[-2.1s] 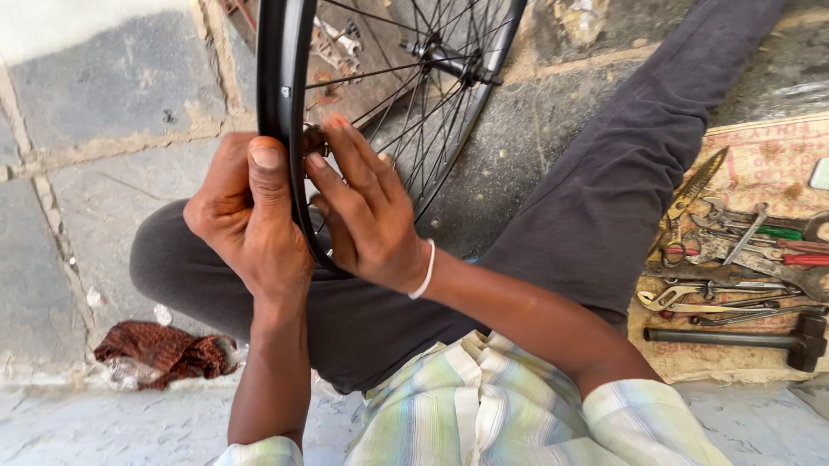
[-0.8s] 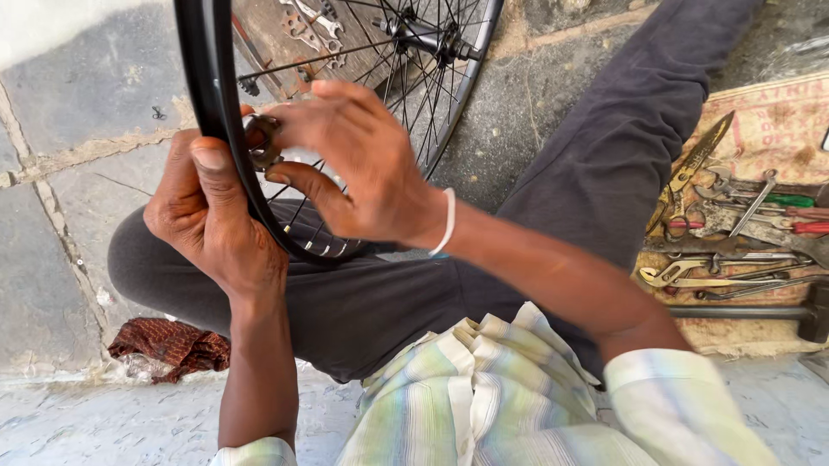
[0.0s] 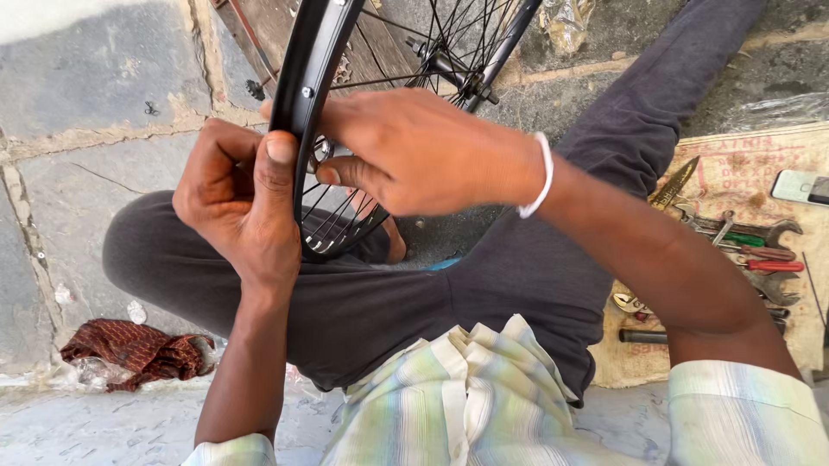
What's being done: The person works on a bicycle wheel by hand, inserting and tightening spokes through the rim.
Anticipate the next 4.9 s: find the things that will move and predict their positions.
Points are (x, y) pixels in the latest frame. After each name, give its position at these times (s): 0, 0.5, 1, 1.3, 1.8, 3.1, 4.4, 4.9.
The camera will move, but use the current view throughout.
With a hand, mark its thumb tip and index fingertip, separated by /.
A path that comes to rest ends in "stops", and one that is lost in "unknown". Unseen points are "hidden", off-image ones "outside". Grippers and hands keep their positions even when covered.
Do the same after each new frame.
black spoked bicycle wheel: (443, 66) (441, 66) (441, 72) (432, 82) (430, 63) (439, 66) (454, 58) (457, 52)
round metal spoke wrench: (319, 155) (333, 132) (303, 155) (312, 171) (353, 132) (317, 164) (316, 151) (313, 149)
left hand: (277, 136)/(276, 171) (263, 142)/(262, 179) (264, 145)/(278, 161) (263, 140)/(274, 141) (279, 154)/(282, 169) (276, 159)/(291, 144) (281, 156)/(285, 155) (276, 136)/(286, 145)
right hand: (342, 182)/(322, 138) (337, 144)/(352, 99) (301, 185)/(290, 139) (313, 188)/(307, 156) (352, 160)/(359, 120) (299, 175)/(315, 142) (331, 191)/(316, 117) (308, 150)/(319, 131)

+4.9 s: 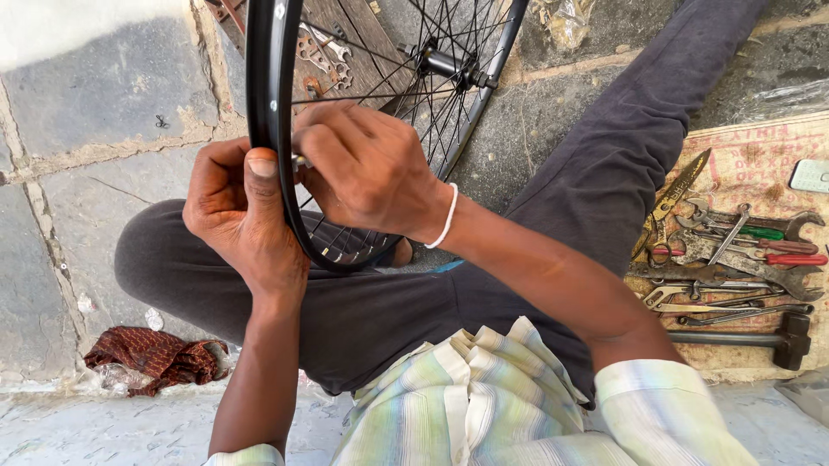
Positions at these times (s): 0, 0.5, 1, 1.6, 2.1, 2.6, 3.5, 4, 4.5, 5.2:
black spoked bicycle wheel: (437, 62) (428, 71) (437, 68) (440, 59) (460, 50) (470, 66) (469, 73) (473, 57) (471, 64) (462, 68)
round metal spoke wrench: (301, 162) (296, 158) (306, 151) (316, 145) (312, 130) (328, 132) (339, 136) (341, 134) (348, 131) (326, 130)
left hand: (259, 152)/(272, 160) (256, 145)/(275, 151) (261, 142)/(286, 155) (270, 135)/(293, 151) (268, 133)/(303, 134) (275, 127)/(310, 139) (289, 133)/(309, 138) (293, 120)/(316, 128) (311, 129)/(292, 91) (272, 149)/(272, 123)
right hand: (296, 163)/(304, 144) (320, 165)/(320, 145) (327, 184)/(313, 130) (345, 167)/(331, 125) (315, 168)/(320, 105) (332, 145)/(332, 123) (330, 162)/(330, 89) (336, 126)/(349, 90) (353, 166)/(314, 102) (336, 154)/(333, 113)

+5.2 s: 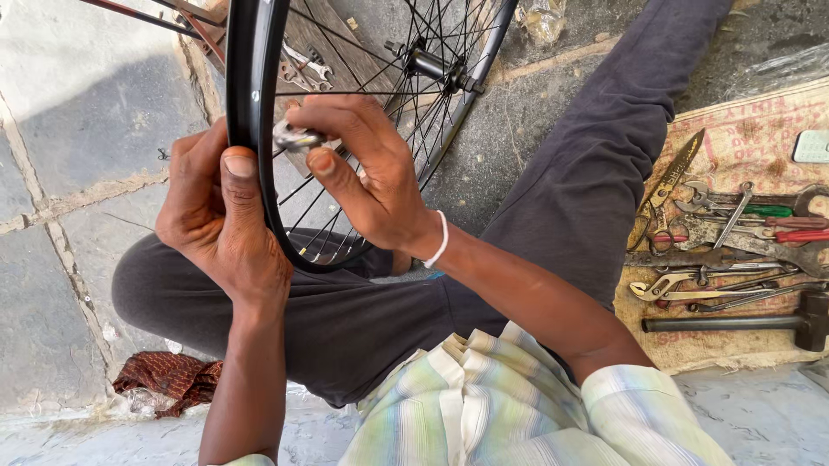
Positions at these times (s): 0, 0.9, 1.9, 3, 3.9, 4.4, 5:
black spoked bicycle wheel: (426, 65) (401, 72) (389, 69) (405, 61) (410, 67) (417, 74) (418, 73)
round metal spoke wrench: (297, 136) (303, 167) (277, 165) (286, 149) (294, 168) (292, 166) (310, 178)
left hand: (241, 158)/(242, 133) (243, 155)/(249, 136) (220, 155)/(244, 166) (224, 154)/(257, 176) (249, 161)/(242, 136) (248, 162)/(266, 181) (258, 166)/(277, 172)
right hand: (309, 159)/(302, 119) (308, 185)/(295, 147) (281, 138)/(264, 130) (293, 182)/(292, 136) (310, 164)/(294, 143) (293, 201)/(276, 149) (302, 172)/(301, 157)

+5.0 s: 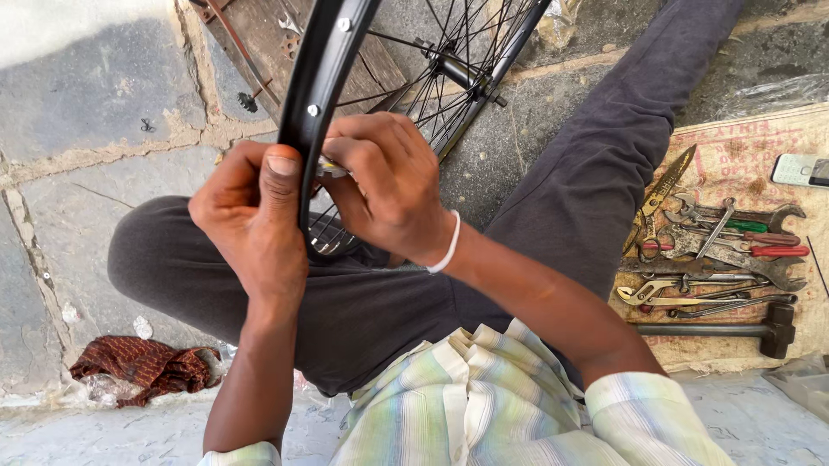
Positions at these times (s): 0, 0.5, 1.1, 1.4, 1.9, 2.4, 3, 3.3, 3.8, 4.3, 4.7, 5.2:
black spoked bicycle wheel: (452, 69) (436, 86) (432, 64) (442, 60) (446, 62) (444, 67) (458, 63) (456, 79) (439, 72) (446, 65) stops
round metal spoke wrench: (330, 166) (338, 173) (337, 161) (346, 149) (343, 142) (308, 160) (333, 149) (370, 145) (378, 146) (334, 142) (354, 144) (348, 144)
left hand: (283, 149)/(296, 158) (302, 165)/(300, 143) (283, 165)/(275, 136) (270, 175)/(263, 146) (265, 173)/(291, 211) (267, 169)/(282, 184) (289, 145)/(295, 145) (320, 140)/(325, 129) (329, 140)/(311, 127) (296, 130)/(314, 129) (303, 125)/(310, 143) (309, 139)/(287, 90)
right hand: (321, 159)/(325, 143) (348, 194)/(348, 137) (342, 161)/(341, 120) (359, 172)/(351, 141) (339, 178)/(348, 135) (314, 196)/(297, 146) (318, 167)/(345, 149) (335, 141)/(357, 111) (378, 179)/(355, 124) (326, 164)/(318, 133) (344, 130)/(334, 110) (362, 171)/(339, 114)

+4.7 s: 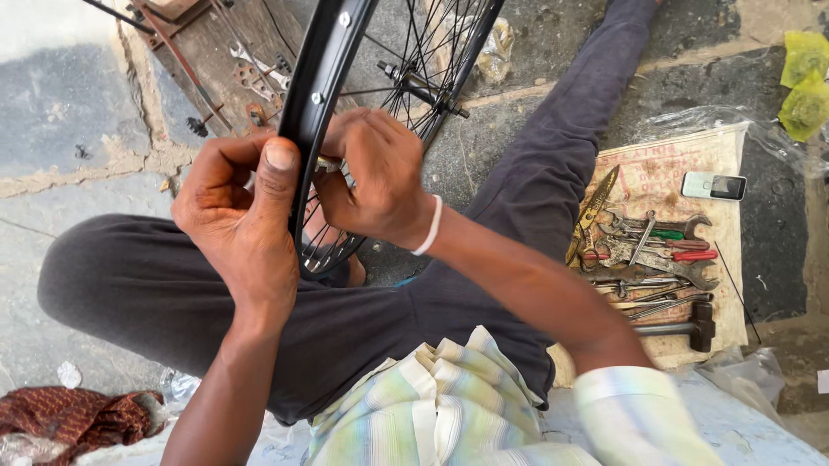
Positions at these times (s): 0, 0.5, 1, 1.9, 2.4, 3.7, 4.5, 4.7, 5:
black spoked bicycle wheel: (417, 88) (413, 85) (424, 88) (421, 81) (415, 89) (417, 108) (421, 103) (416, 96) (400, 104)
round metal spoke wrench: (325, 163) (319, 162) (324, 150) (319, 178) (356, 124) (305, 175) (296, 179) (305, 166) (297, 174)
left hand: (277, 144)/(282, 162) (283, 157)/(260, 112) (274, 166)/(256, 136) (281, 172)/(297, 175) (258, 151)/(262, 192) (250, 143)/(273, 169) (258, 163)/(264, 167) (258, 160)/(272, 162) (267, 157)/(276, 165)
right hand: (315, 150)/(306, 130) (334, 188)/(310, 135) (342, 156)/(353, 123) (312, 191)/(326, 151) (351, 149)/(366, 113) (299, 205)/(317, 166) (299, 176)/(297, 160) (291, 192)/(304, 150) (312, 193)/(315, 151)

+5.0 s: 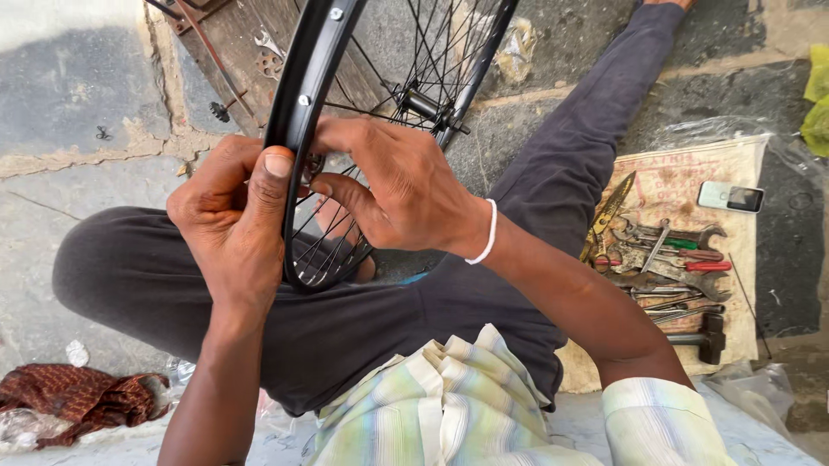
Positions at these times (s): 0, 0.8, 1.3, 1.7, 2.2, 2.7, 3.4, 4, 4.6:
black spoked bicycle wheel: (420, 105) (433, 89) (448, 106) (460, 105) (472, 106) (447, 101) (434, 109) (445, 120) (459, 92)
round metal spoke wrench: (312, 170) (285, 152) (334, 158) (348, 160) (355, 162) (364, 184) (409, 184) (384, 192) (359, 199)
left hand: (284, 151)/(292, 160) (245, 148)/(268, 153) (307, 179)/(305, 160) (341, 191)/(309, 157) (354, 202)/(329, 159) (374, 200)/(348, 141) (387, 215)/(359, 126) (380, 182)/(348, 102) (326, 193)/(316, 201)
right hand: (326, 190)/(332, 148) (288, 190)/(282, 134) (318, 178)/(329, 145) (320, 174)/(347, 153) (365, 195)/(358, 136) (370, 184)/(386, 148) (380, 174)/(386, 147) (376, 188)/(376, 167) (369, 239)/(360, 186)

